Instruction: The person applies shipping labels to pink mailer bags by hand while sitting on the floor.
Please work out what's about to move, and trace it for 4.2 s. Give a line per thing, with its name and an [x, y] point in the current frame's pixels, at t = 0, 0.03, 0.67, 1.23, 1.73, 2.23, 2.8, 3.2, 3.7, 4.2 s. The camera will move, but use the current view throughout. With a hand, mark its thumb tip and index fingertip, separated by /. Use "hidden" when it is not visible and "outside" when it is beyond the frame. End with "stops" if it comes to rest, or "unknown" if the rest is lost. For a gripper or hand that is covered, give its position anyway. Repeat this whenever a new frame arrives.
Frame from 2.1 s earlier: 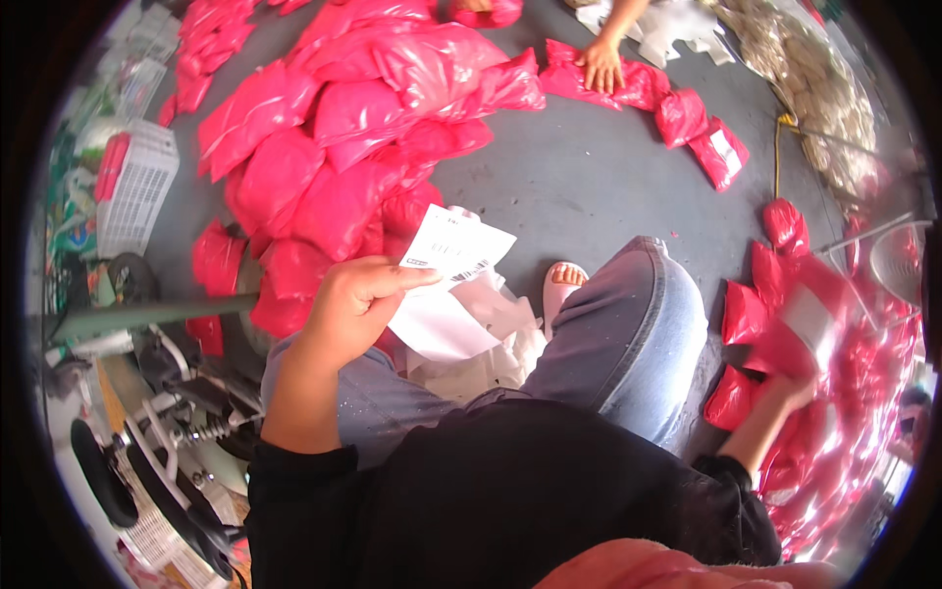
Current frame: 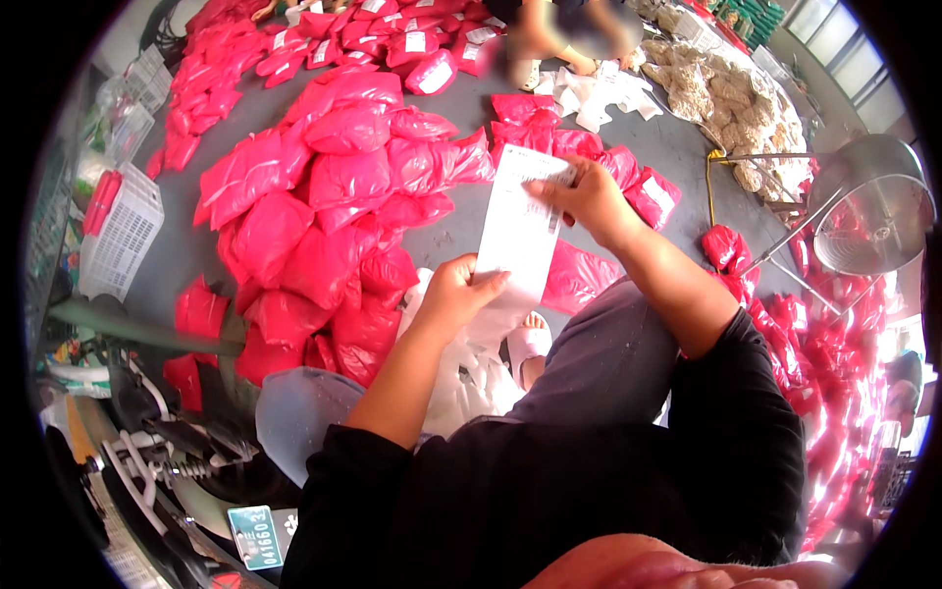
pink mailer bag: [580, 277] [580, 277] [580, 277] [580, 277] [580, 277] [580, 277] [580, 277] [591, 235] [691, 309] hidden
white label backing strip: [508, 280] [507, 282] [474, 312] [471, 301] [471, 295] [421, 354] [423, 348] [415, 368] [422, 367] [398, 317]
white shipping label: [525, 214] [525, 214] [466, 263] [464, 242] [489, 220] [623, 230] [582, 281] [576, 289] [702, 328] hidden
left hand: [502, 271]/[500, 263] [500, 272]/[500, 268] [476, 272]/[474, 278] [488, 253]/[489, 252] [473, 274]/[472, 276] [422, 339]/[420, 339] [421, 331]/[421, 330] [411, 372]/[407, 350] [426, 386]/[423, 359] [399, 319]/[387, 318]
right hand: [530, 195]/[540, 181] [532, 197]/[544, 170] [472, 262]/[466, 253] [488, 249]/[478, 226] [528, 186]/[523, 195] [632, 226]/[632, 227] [564, 308]/[576, 286] [584, 272]/[602, 265] [715, 348]/[718, 344] [734, 227]/[728, 212]

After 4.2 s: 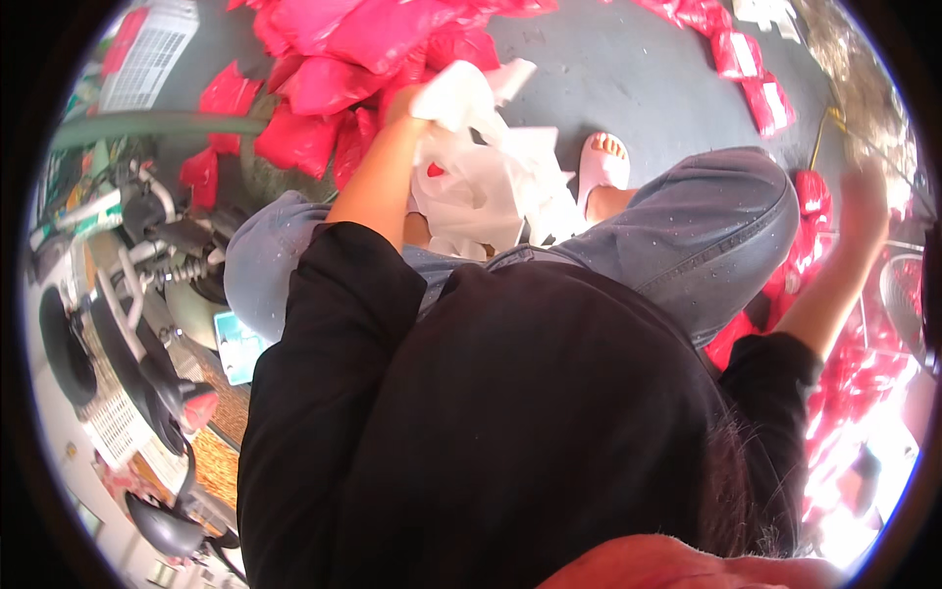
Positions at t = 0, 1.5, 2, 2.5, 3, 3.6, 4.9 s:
pink mailer bag: hidden hidden [476, 130] [630, 45] [630, 45] [630, 45] [622, 39]
pink mailer bag: hidden [377, 178] [379, 168] [427, 112] outside [747, 94] [674, 116]
white label backing strip: [456, 97] [423, 134] [434, 95] hidden hidden hidden hidden
left hand: [458, 99]/[442, 97] [390, 156]/[338, 152] [375, 149]/[357, 157] [403, 94]/[386, 112] outside [537, 167]/[546, 153] [509, 12]/[510, 18]
right hand: [861, 180]/[859, 163] [430, 102]/[450, 98] [463, 108]/[468, 101] [547, 35]/[554, 34] outside [731, 127]/[734, 118] [604, 68]/[612, 28]

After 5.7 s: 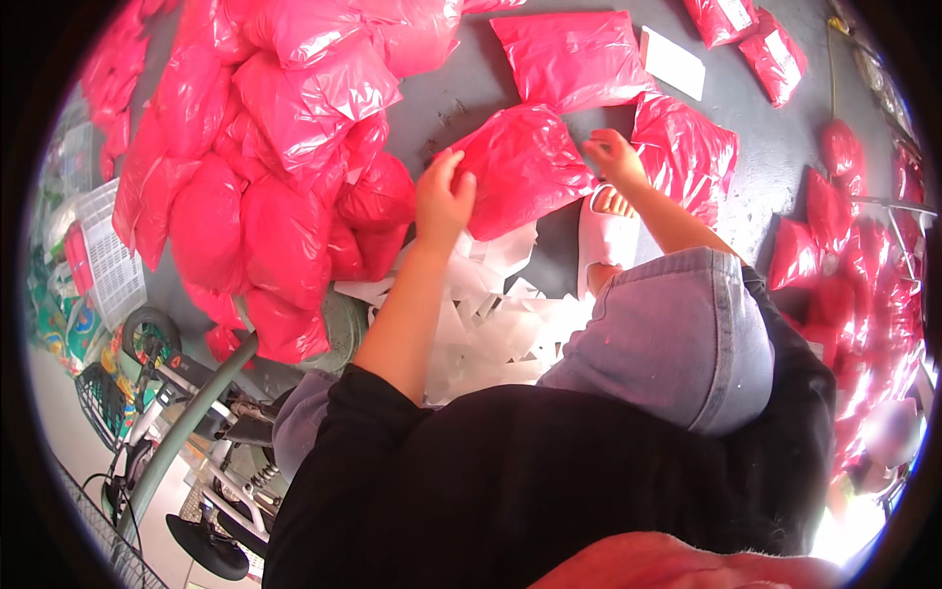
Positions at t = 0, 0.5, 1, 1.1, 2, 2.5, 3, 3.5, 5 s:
long strip of shipping labels: [673, 62] [673, 62] [668, 63] [663, 58] [371, 417] [280, 357] [268, 359] [296, 370] [381, 424]
left hand: [469, 172]/[455, 150] [463, 262]/[434, 222] [477, 243]/[463, 208] [473, 245]/[459, 213] [388, 454]/[393, 422] [318, 343]/[322, 325] [255, 366]/[284, 323] [260, 392]/[284, 329] [379, 417]/[302, 347]
right hand: [583, 146]/[587, 139] [673, 76]/[705, 83] [666, 69]/[679, 72] [668, 64]/[680, 64] [355, 414]/[343, 370] [343, 372]/[335, 361] [270, 336]/[299, 323] [364, 368]/[367, 357] [431, 440]/[458, 403]

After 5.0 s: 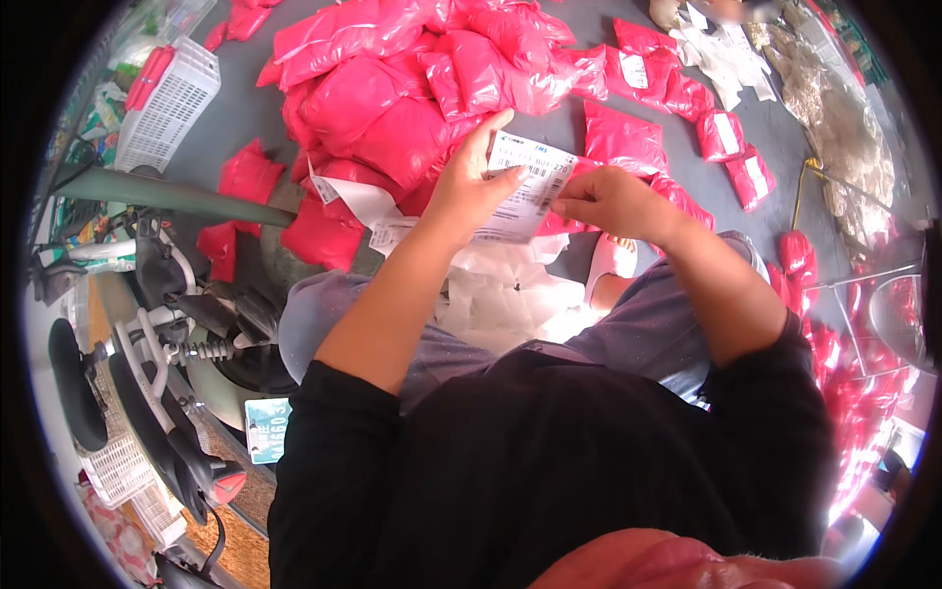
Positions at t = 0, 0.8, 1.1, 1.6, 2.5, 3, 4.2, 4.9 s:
long strip of shipping labels: [515, 191] [519, 204] [509, 227] [494, 284] [561, 176] [573, 199] [513, 253] [580, 173]
white shipping label: [527, 186] [586, 233] [574, 214] [564, 200] hidden hidden [579, 182] [579, 182]
white shipping label: hidden hidden hidden hidden [579, 190] [582, 190] [629, 153] [631, 143]
left hand: [527, 176]/[506, 117] [576, 207]/[579, 221] [558, 227]/[573, 252] [546, 332]/[534, 358] [583, 199]/[567, 162] [583, 181]/[580, 175] [591, 223]/[615, 248] [588, 198]/[595, 187]
right hand: [555, 205]/[570, 203] [588, 199]/[589, 192] [576, 179]/[578, 177] [554, 187]/[555, 160] [584, 162]/[574, 169] [594, 169]/[601, 161] [629, 134]/[630, 127] [609, 167]/[590, 180]

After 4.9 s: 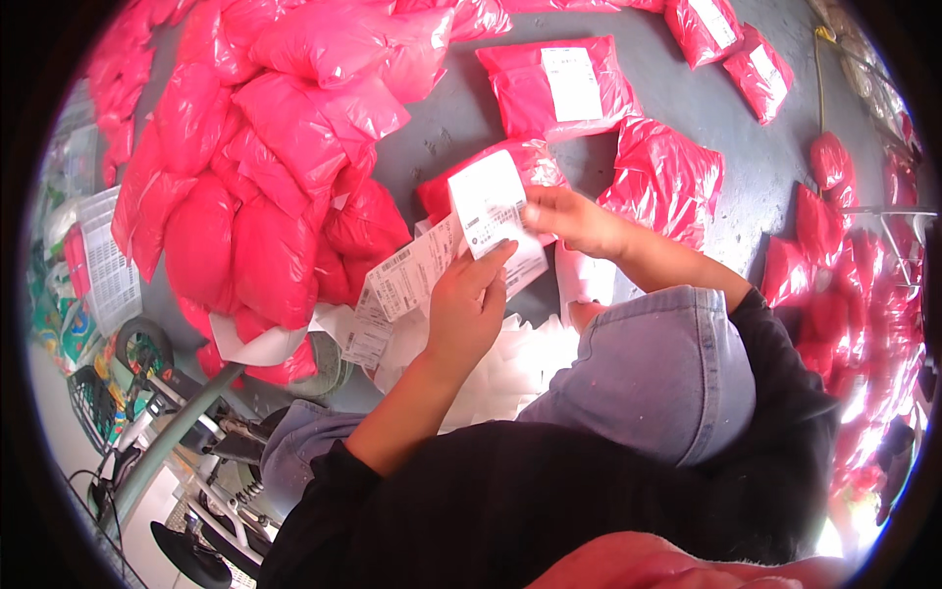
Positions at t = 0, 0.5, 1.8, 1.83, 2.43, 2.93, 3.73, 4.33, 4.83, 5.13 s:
long strip of shipping labels: [478, 228] [510, 277] [556, 273] [554, 275] [584, 231] [577, 224] [559, 224] [546, 224] [561, 238] [476, 317]
white shipping label: [490, 203] [517, 263] [565, 277] [563, 278] [650, 258] [650, 258] [661, 229] [672, 190] [670, 185] [679, 191]
left hand: [500, 272]/[508, 244] [506, 222]/[465, 166] [565, 249]/[568, 246] [566, 248]/[568, 245] [662, 235]/[658, 235] [660, 236]/[658, 232] [656, 221]/[647, 238] [616, 234]/[617, 253] [583, 313]/[558, 322] [433, 398]/[393, 404]
right hand: [521, 201]/[505, 216] [534, 261]/[559, 263] [569, 226]/[569, 191] [573, 223]/[570, 193] [671, 228]/[673, 221] [671, 227]/[675, 222] [685, 199]/[690, 197] [686, 164]/[691, 162] [683, 158]/[703, 140] [645, 180]/[674, 147]

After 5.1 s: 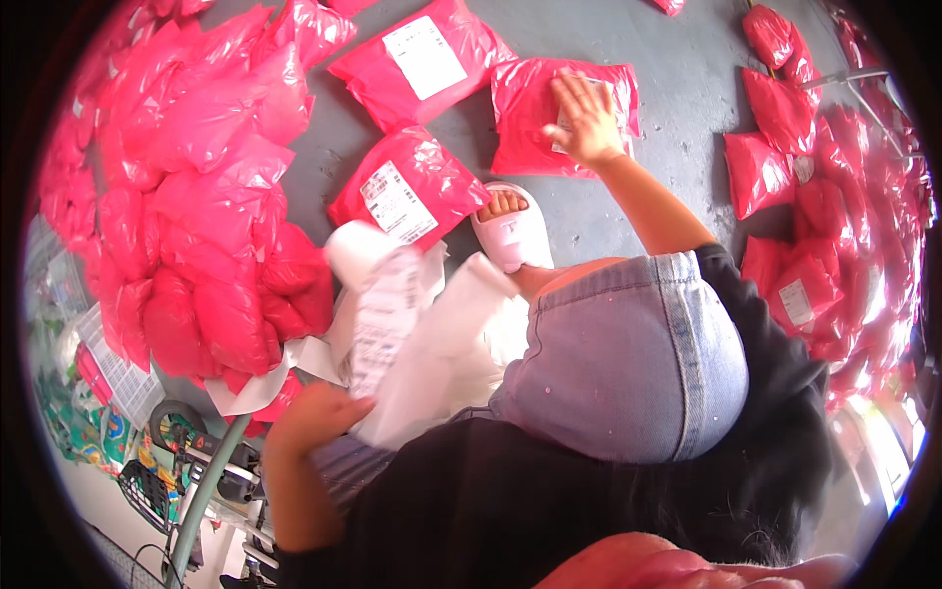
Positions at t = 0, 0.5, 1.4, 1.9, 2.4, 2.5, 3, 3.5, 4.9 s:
pink mailer bag: [564, 118] [493, 99] [901, 282] hidden hidden hidden hidden hidden hidden
pink mailer bag: [406, 191] [406, 191] [406, 191] [391, 200] [878, 267] [903, 362] hidden hidden hidden
pink mailer bag: hidden hidden hidden [205, 213] [205, 213] [205, 213] [205, 213] [221, 196] [471, 127]
long strip of shipping labels: [390, 324] [241, 451] [236, 472] [254, 468] [244, 485] [246, 498] [306, 534] [279, 416] [485, 230]
white shipping label: [397, 203] [397, 203] [397, 203] [398, 200] [885, 286] hidden hidden hidden hidden
white shipping label: [586, 116] [508, 125] [905, 279] hidden hidden hidden hidden hidden hidden
white shipping label: hidden [213, 487] [219, 491] [245, 467] [233, 485] [234, 497] [301, 532] [278, 413] [490, 205]
left hand: [366, 412]/[341, 424] [237, 490]/[223, 479] [244, 502]/[229, 490] [272, 489]/[262, 479] [266, 505]/[233, 492] [271, 519]/[233, 505] [296, 538]/[285, 526] [283, 432]/[264, 406] [473, 175]/[482, 194]
right hand: [543, 118]/[562, 73] [497, 79]/[508, 62] [884, 280]/[881, 278] [412, 182]/[432, 169] [843, 295]/[852, 288] [859, 327]/[861, 323] [351, 74]/[368, 85] [274, 145]/[282, 145] [485, 134]/[486, 124]

